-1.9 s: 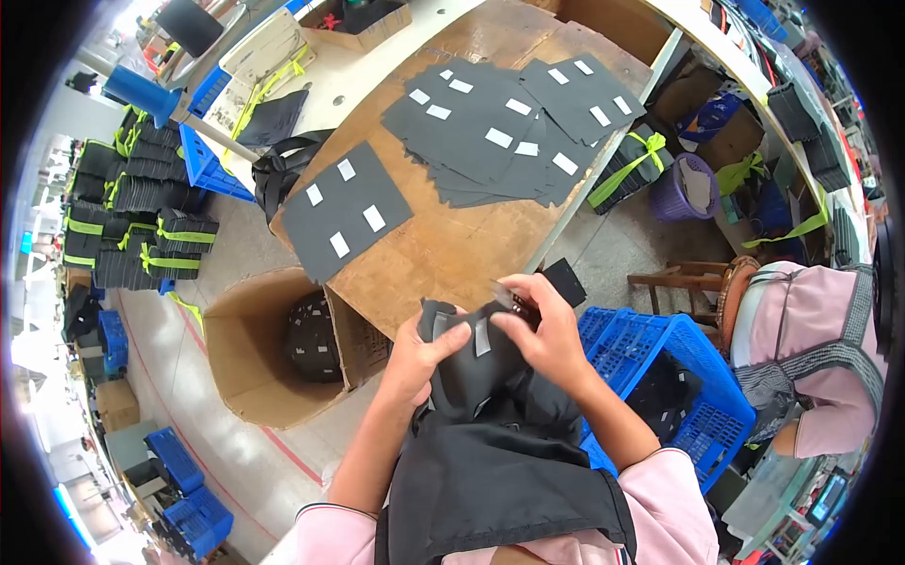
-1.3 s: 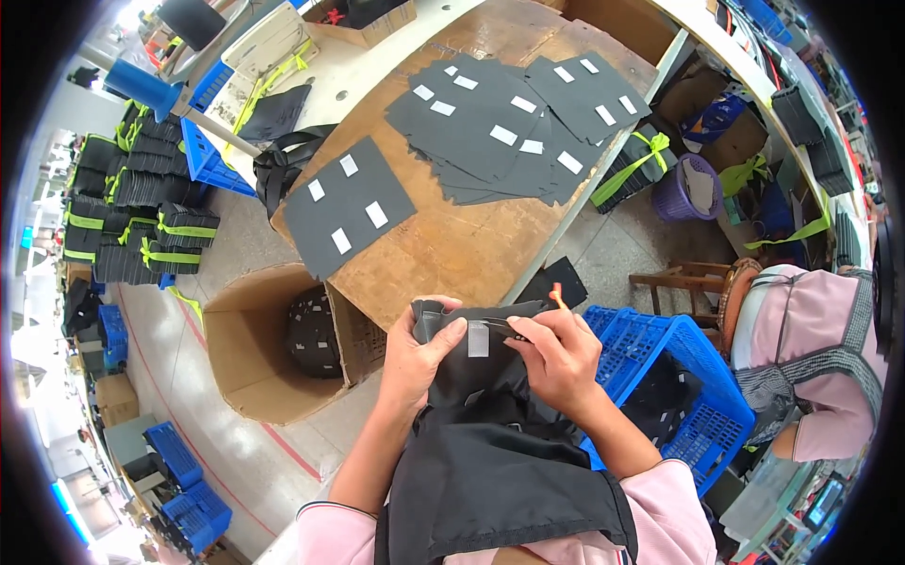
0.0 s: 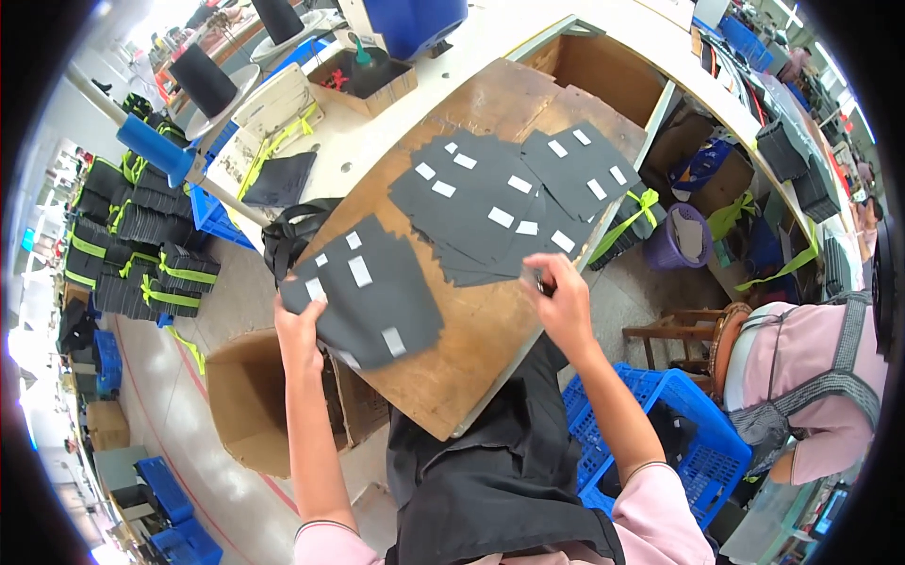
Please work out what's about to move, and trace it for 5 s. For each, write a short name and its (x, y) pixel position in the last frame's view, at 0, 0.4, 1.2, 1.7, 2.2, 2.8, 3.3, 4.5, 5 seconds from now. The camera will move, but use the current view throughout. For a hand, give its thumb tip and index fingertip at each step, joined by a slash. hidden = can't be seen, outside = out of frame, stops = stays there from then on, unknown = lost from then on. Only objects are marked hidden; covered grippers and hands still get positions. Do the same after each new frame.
metal thread snips: (539, 281) (509, 211) (546, 370) (506, 394) (505, 395) (517, 392) (508, 398) (513, 386) (507, 397)
dark fabric panel with white tabs: (362, 302) (357, 279) (362, 294) stops
dark fabric panel with white tabs: (482, 188) (479, 190) (489, 416) (469, 433) (467, 434) (468, 435) hidden (471, 433) (470, 432)
left hand: (324, 300)/(298, 278) (355, 301)/(325, 278) (476, 384)/(478, 361) (480, 403)/(477, 377) (481, 407)/(478, 382) (485, 408)/(479, 387) unknown
right hand: (527, 287)/(533, 261) (507, 221)/(537, 186) (543, 378)/(530, 363) (505, 401)/(508, 381) (508, 404)/(509, 388) (508, 403)/(517, 382) (510, 406)/(515, 389) (503, 402)/(514, 376) (516, 407)/(517, 393)

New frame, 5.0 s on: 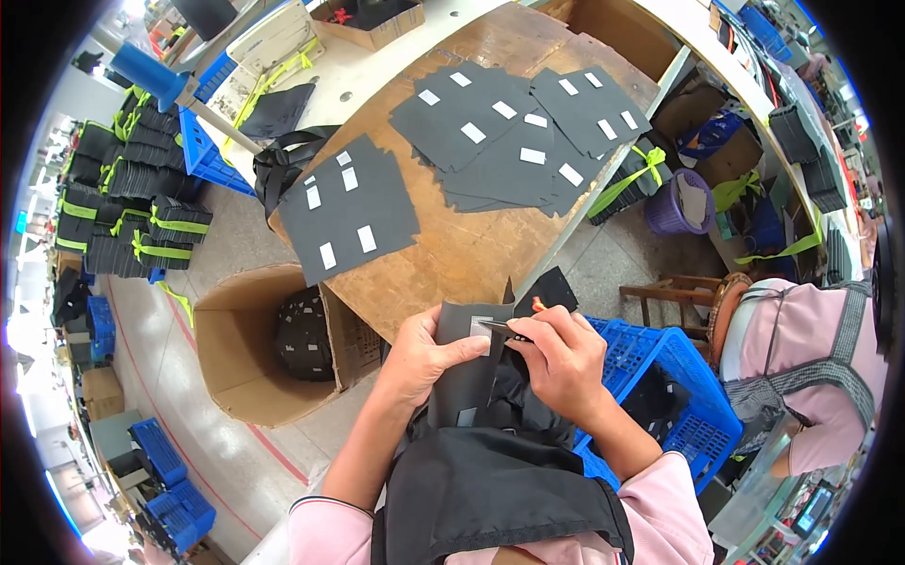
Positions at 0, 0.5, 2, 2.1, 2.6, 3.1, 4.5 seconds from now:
metal thread snips: (509, 331) (511, 335) (532, 327) (523, 342) (524, 331) (575, 334) (535, 337)
dark fabric panel with white tabs: (468, 367) (470, 368) (485, 371) (487, 371) (487, 368) (469, 311) (467, 360)
left hand: (488, 342)/(481, 320) (492, 345)/(482, 323) (472, 323)/(464, 314) (470, 320)/(461, 313) (469, 319)/(452, 309) (402, 305)/(406, 291) (475, 333)/(470, 320)
right hand: (518, 343)/(521, 326) (520, 347)/(527, 331) (516, 331)/(523, 308) (520, 349)/(528, 327) (518, 339)/(520, 322) (555, 329)/(542, 314) (523, 342)/(531, 324)

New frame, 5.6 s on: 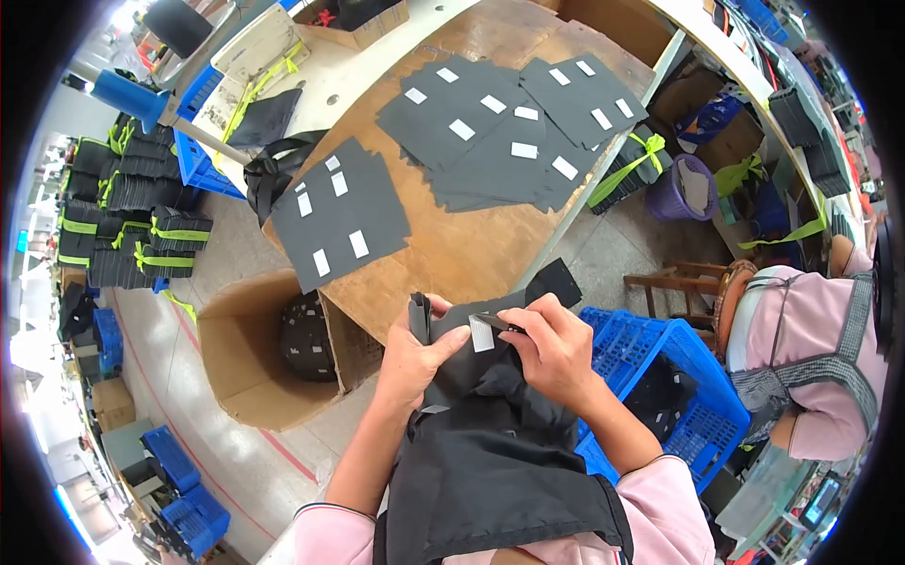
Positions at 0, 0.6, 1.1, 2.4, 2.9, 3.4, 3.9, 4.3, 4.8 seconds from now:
metal thread snips: (503, 325) (481, 156) (456, 161) (503, 336) (491, 349) (527, 316) (519, 336) (500, 355) (506, 361)
dark fabric panel with white tabs: (468, 353) (350, 228) (344, 232) stops
dark fabric panel with white tabs: (454, 102) (451, 95) (453, 102) (447, 374) (454, 380) (454, 381) (465, 390) (468, 396) (472, 398)
left hand: (468, 335)/(449, 310) (354, 238)/(323, 207) (360, 244)/(321, 214) (454, 337)/(438, 324) (462, 361)/(442, 315) (462, 361)/(464, 326) (457, 339)/(460, 336) (460, 340)/(467, 339) (463, 345)/(471, 353)
right hand: (511, 337)/(510, 317) (496, 154)/(479, 120) (471, 152)/(469, 146) (487, 340)/(495, 313) (506, 360)/(498, 344) (517, 327)/(516, 294) (513, 344)/(523, 321) (508, 363)/(509, 345) (515, 371)/(516, 350)

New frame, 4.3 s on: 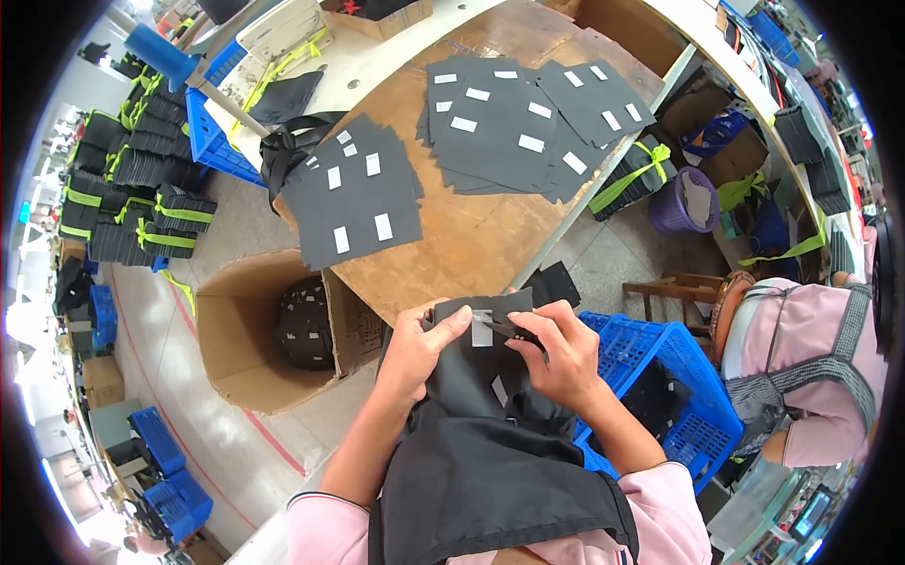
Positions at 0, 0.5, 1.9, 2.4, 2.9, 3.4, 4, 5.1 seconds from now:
metal thread snips: (508, 329) (513, 335) (558, 300) (519, 326) (510, 330) (505, 328) (520, 332) (545, 314)
dark fabric panel with white tabs: (478, 359) (482, 361) (478, 301) (471, 349) stops
left hand: (468, 311)/(474, 312) (472, 316)/(478, 326) (447, 299)/(377, 221) (487, 325)/(481, 303) (487, 333)/(477, 306) (486, 334)/(477, 308) (484, 331)/(474, 309) (466, 319)/(463, 301)
right hand: (514, 338)/(518, 318) (521, 348)/(524, 323) (532, 317)/(548, 307) (521, 337)/(528, 310) (506, 339)/(512, 316) (507, 336)/(510, 315) (514, 340)/(523, 319) (527, 325)/(531, 286)

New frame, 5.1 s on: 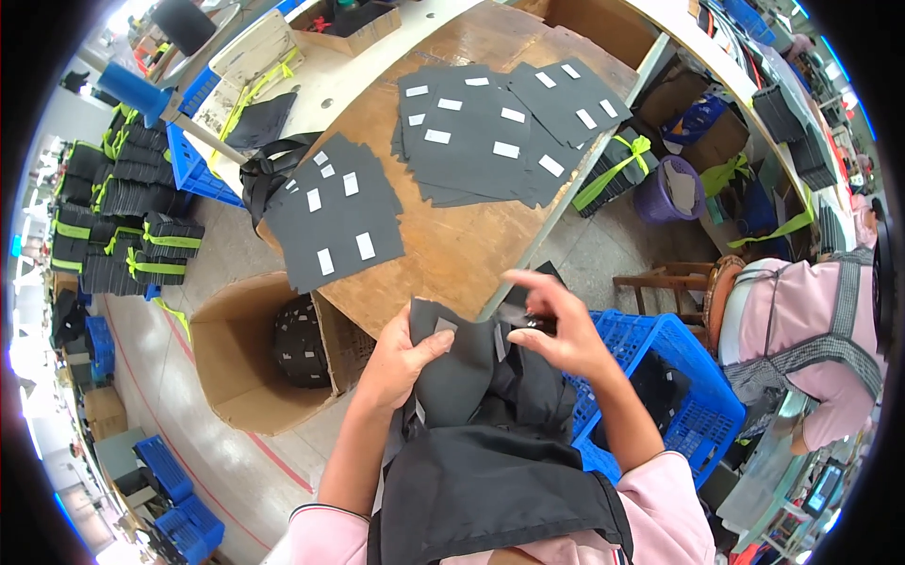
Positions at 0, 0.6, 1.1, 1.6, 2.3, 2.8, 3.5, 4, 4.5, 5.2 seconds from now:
metal thread snips: (532, 322) (499, 344) (524, 159) (527, 205) (527, 309) (507, 313) (511, 327) (519, 320) (527, 318) (501, 334)
dark fabric panel with white tabs: (457, 364) (469, 369) (347, 239) (340, 225) stops
dark fabric panel with white tabs: (477, 127) (477, 127) (477, 127) (476, 128) (457, 329) (454, 349) (454, 347) (456, 347) (475, 342) (484, 363)
left hand: (452, 333)/(448, 316) (457, 327)/(440, 318) (299, 226)/(245, 211) (345, 218)/(313, 196) (460, 303)/(460, 292) (464, 325)/(463, 311) (460, 338)/(464, 324) (460, 342)/(463, 335) (463, 325)/(460, 317) (470, 346)/(468, 342)
right hand: (515, 335)/(516, 296) (504, 351)/(505, 332) (513, 164)/(536, 138) (519, 142)/(530, 140) (517, 322)/(530, 289) (503, 323)/(509, 298) (513, 335)/(517, 316) (508, 333)/(508, 313) (514, 331)/(525, 302) (517, 341)/(511, 320)

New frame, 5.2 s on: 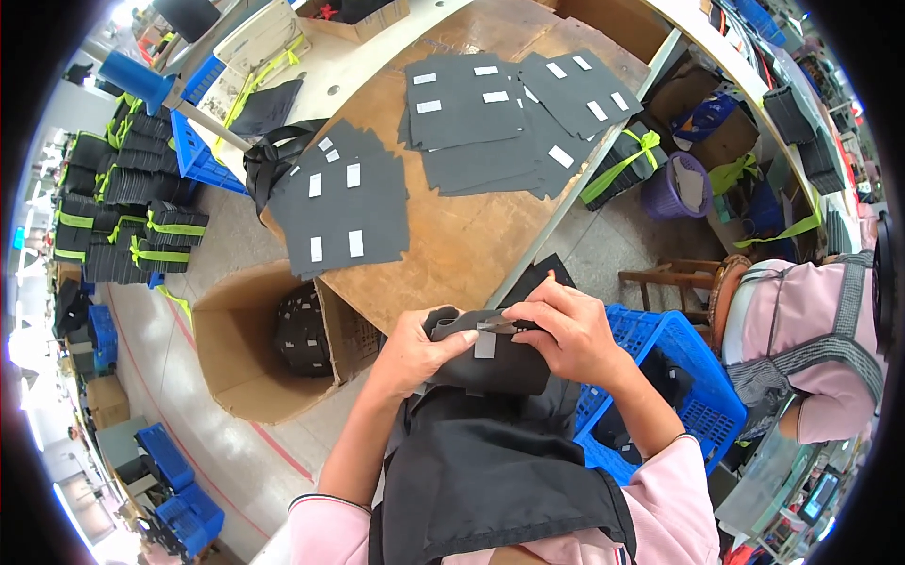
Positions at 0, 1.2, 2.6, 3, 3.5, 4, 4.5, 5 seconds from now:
metal thread snips: (506, 326) (517, 300) (501, 327) (510, 325) (520, 288) (496, 322) (511, 289) (507, 141)
dark fabric panel with white tabs: (488, 356) (488, 331) (465, 345) (471, 345) (466, 345) (477, 348) (446, 326) (358, 225)
left hand: (474, 339)/(473, 334) (493, 328)/(471, 242) (470, 331)/(469, 309) (474, 330)/(469, 310) (454, 308)/(454, 300) (468, 325)/(467, 312) (435, 300)/(418, 275) (378, 225)/(353, 191)
right hand: (522, 334)/(516, 313) (493, 323)/(524, 317) (500, 335)/(508, 312) (497, 331)/(506, 307) (503, 309)/(506, 293) (506, 331)/(506, 308) (508, 298)/(511, 280) (509, 144)/(521, 120)

